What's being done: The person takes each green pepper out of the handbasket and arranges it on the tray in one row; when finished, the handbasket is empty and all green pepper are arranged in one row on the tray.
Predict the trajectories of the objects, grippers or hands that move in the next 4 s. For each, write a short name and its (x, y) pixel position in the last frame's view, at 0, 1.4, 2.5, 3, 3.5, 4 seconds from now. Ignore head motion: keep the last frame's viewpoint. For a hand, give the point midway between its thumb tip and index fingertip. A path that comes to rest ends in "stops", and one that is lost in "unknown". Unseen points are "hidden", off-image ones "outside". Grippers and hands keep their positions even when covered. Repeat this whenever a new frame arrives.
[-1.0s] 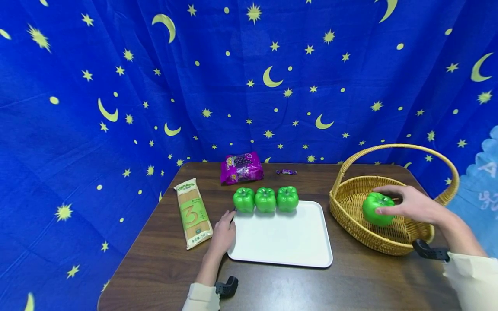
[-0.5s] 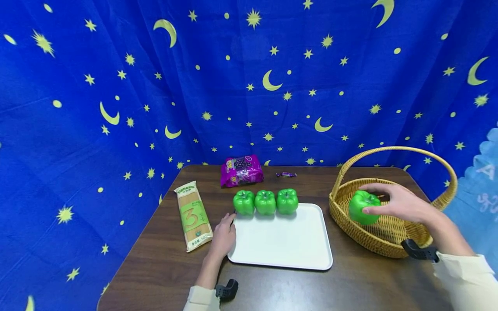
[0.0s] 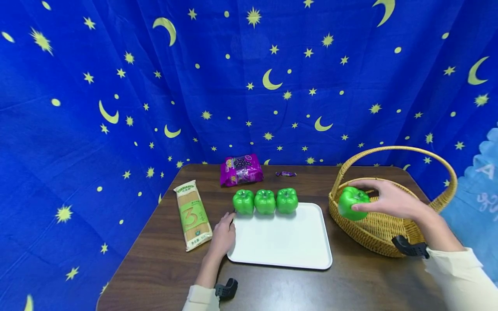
green bell pepper: (353, 203) (327, 199) (312, 200) stops
right hand: (350, 197) (323, 194) (306, 197) (304, 201) stops

